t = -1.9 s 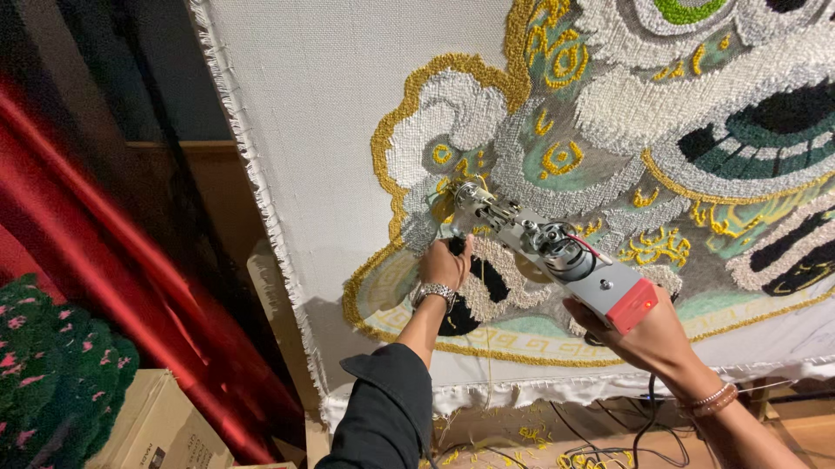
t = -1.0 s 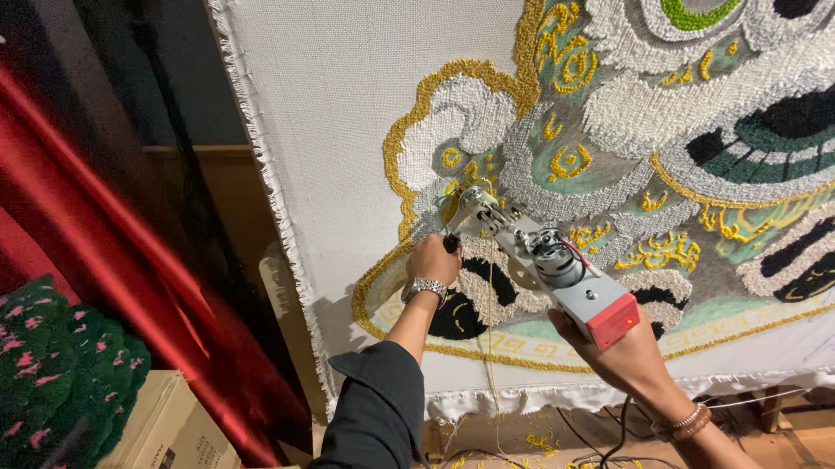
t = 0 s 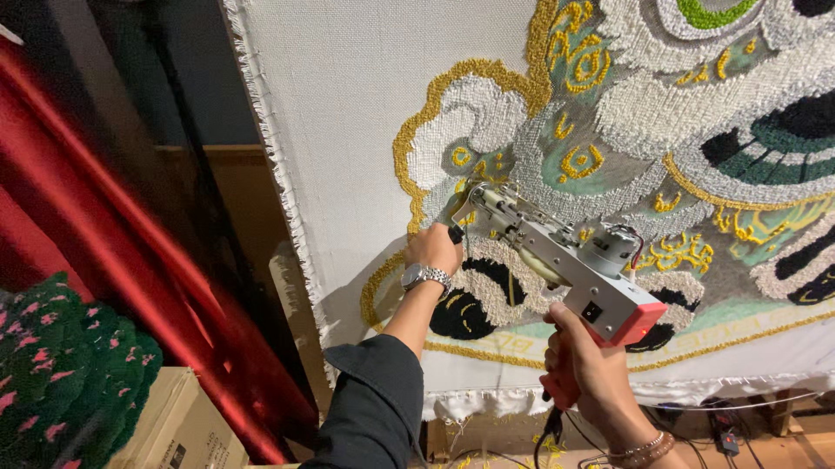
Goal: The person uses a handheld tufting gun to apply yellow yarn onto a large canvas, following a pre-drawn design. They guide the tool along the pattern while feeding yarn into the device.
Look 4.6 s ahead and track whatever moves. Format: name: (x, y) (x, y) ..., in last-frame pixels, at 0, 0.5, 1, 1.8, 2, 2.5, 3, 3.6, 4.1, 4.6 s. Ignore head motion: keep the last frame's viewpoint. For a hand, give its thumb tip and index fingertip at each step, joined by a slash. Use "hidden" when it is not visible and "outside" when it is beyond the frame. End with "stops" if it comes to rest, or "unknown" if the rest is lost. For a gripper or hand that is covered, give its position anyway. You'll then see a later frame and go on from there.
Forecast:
silver and red tufting gun: (571, 267) (576, 265) (579, 264) (590, 266) (610, 264) (657, 279) (656, 301) (661, 311) (666, 308) (663, 295)
left hand: (454, 239)/(445, 240) (454, 236)/(445, 235) (459, 238)/(448, 239) (481, 236)/(466, 247) (530, 245)/(510, 260) (555, 267)/(549, 282) (568, 283)/(557, 271) (563, 293)/(550, 293) (557, 291)/(558, 295) (556, 273)/(556, 280)
right hand: (556, 312)/(554, 326) (563, 302)/(551, 317) (567, 305)/(562, 321) (583, 310)/(577, 324) (622, 315)/(599, 318) (704, 337)/(650, 338) (700, 364)/(652, 359) (704, 378)/(657, 374) (711, 374)/(658, 370) (703, 359)/(653, 355)

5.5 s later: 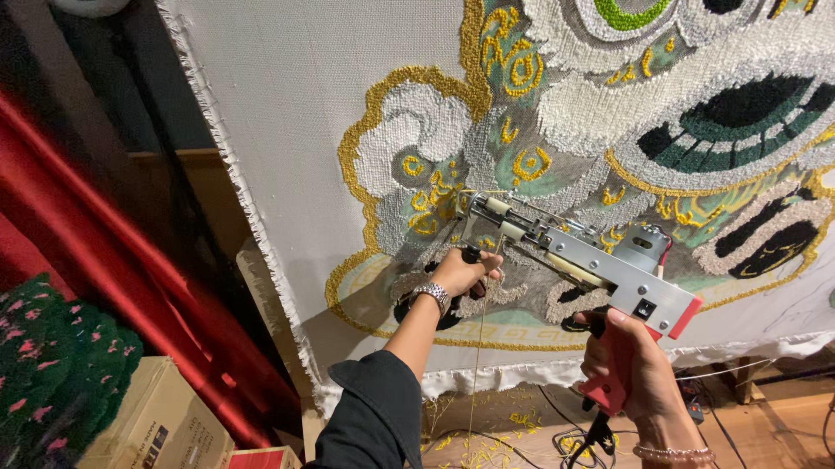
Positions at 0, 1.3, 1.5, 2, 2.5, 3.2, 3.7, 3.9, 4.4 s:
silver and red tufting gun: (588, 263) (559, 247) (560, 248) (561, 247) (561, 247) (567, 246) (592, 251) (616, 255) (632, 278)
left hand: (501, 257)/(495, 265) (460, 226)/(442, 234) (454, 231)/(442, 236) (454, 235)/(438, 233) (450, 235)/(441, 231) (457, 235)/(444, 231) (510, 241)/(507, 239) (524, 247)/(525, 257) (535, 266)/(532, 270)
right hand: (614, 317)/(579, 325) (549, 287)/(540, 303) (548, 286)/(542, 302) (557, 280)/(543, 300) (563, 281)/(544, 299) (571, 284)/(547, 299) (613, 294)/(573, 304) (652, 307)/(609, 317) (664, 339)/(620, 336)

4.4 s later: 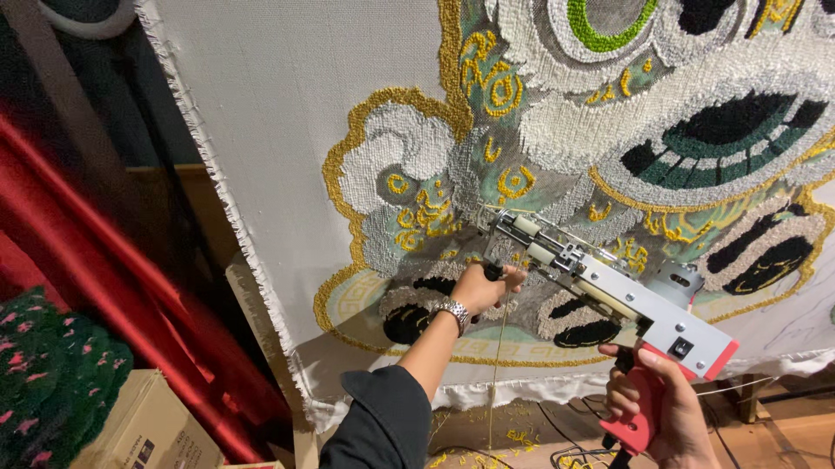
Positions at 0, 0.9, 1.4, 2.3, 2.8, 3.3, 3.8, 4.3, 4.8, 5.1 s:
silver and red tufting gun: (616, 292) (610, 323) (603, 336) (609, 346) (624, 360) (662, 373) (689, 387) (724, 393) (756, 356) (765, 343)
left hand: (521, 278)/(518, 282) (511, 306)/(502, 311) (515, 320)/(493, 329) (522, 330)/(508, 342) (523, 352)/(525, 352) (555, 363)/(557, 362) (569, 383)/(572, 382) (597, 383)/(592, 393) (646, 332)/(632, 341) (658, 319)/(637, 321)
right hand: (646, 355)/(604, 350) (637, 374)/(608, 378) (633, 381)/(603, 390) (641, 391)/(618, 400) (660, 391)/(652, 401) (710, 408)/(688, 425) (757, 429)/(727, 440) (810, 446)/(766, 455) (790, 410)/(754, 416) (794, 394)/(761, 401)

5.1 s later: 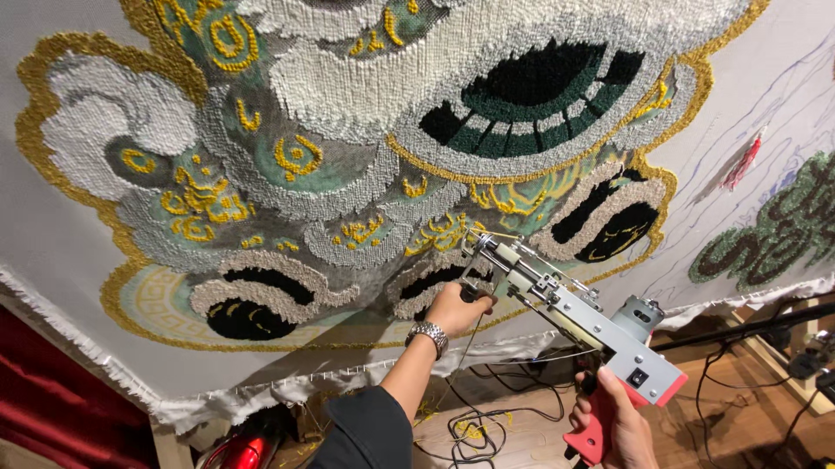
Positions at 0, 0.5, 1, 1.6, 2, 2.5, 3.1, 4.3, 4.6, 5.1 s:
silver and red tufting gun: (584, 319) (572, 307) (566, 298) (552, 290) (525, 278) (515, 279) (510, 278) (504, 277) (506, 279) (544, 280)
left hand: (490, 301)/(474, 304) (479, 297)/(464, 300) (474, 289)/(463, 295) (474, 275)/(462, 280) (469, 263)/(460, 267) (440, 246)/(430, 260) (437, 250)/(425, 262) (427, 247)/(421, 250) (428, 245)/(422, 249) (471, 256)/(459, 252)
right hand: (604, 372)/(579, 380) (592, 354)/(569, 363) (585, 343)/(562, 352) (556, 329)/(547, 340) (515, 329)/(528, 340) (512, 332)/(523, 330) (500, 331)/(509, 322) (494, 330)/(505, 316) (493, 332)/(504, 326) (545, 336)/(550, 353)

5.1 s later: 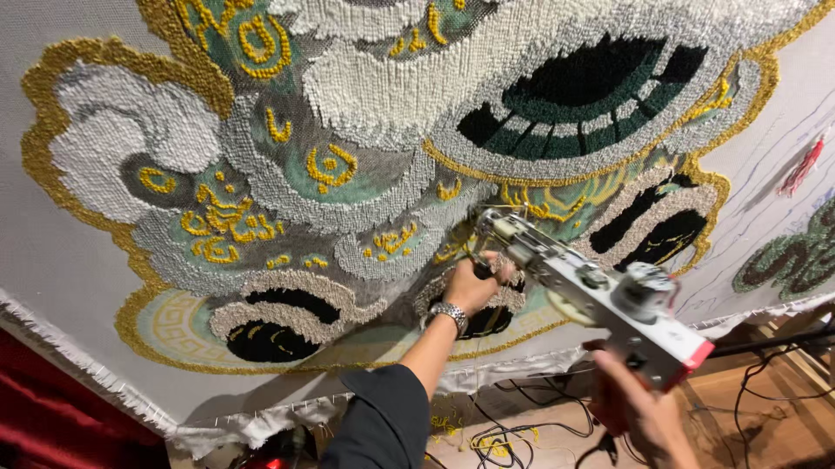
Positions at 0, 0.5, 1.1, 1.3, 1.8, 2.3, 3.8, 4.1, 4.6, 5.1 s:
silver and red tufting gun: (594, 297) (668, 321) (648, 322) (643, 319) (630, 306) (582, 280) (602, 281) (659, 305) (686, 307) (640, 316)
left hand: (510, 271)/(495, 266) (557, 291)/(559, 291) (541, 306)/(543, 307) (539, 306)/(540, 308) (525, 294)/(526, 299) (506, 259)/(489, 277) (522, 272)/(519, 271) (544, 286)/(545, 299) (566, 301)/(560, 304) (528, 311)/(529, 318)
right hand: (601, 361)/(606, 379) (700, 386)/(677, 396) (685, 381)/(664, 387) (675, 377)/(658, 386) (655, 361)/(641, 373) (588, 340)/(601, 356) (629, 351)/(626, 346) (692, 366)/(688, 382) (727, 377)/(681, 363) (682, 374)/(664, 368)

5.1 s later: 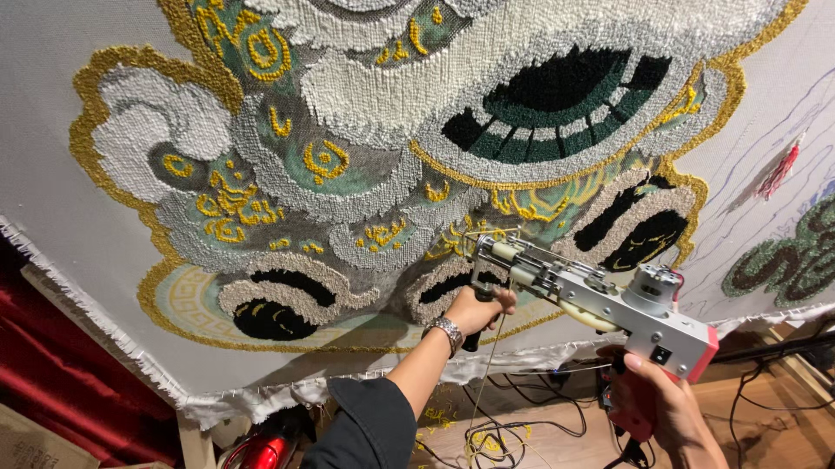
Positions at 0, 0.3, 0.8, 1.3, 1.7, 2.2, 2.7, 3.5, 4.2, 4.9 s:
silver and red tufting gun: (603, 307) (593, 302) (588, 298) (578, 289) (542, 276) (536, 279) (540, 280) (592, 302) (637, 319) (680, 335)
left hand: (502, 301)/(503, 308) (496, 307)/(499, 311) (500, 296)/(499, 298) (490, 283)/(494, 285) (473, 261)/(464, 268) (467, 255)/(465, 262) (463, 255)/(457, 264) (503, 288)/(507, 277) (538, 294)/(541, 294) (567, 310)/(558, 317)
right hand: (635, 361)/(624, 357) (624, 354)/(605, 351) (616, 348)/(591, 348) (596, 336)/(576, 340) (539, 326)/(545, 344) (529, 325)/(525, 336) (530, 324)/(521, 337) (612, 354)/(575, 356) (660, 377)/(622, 374) (707, 399)/(680, 394)

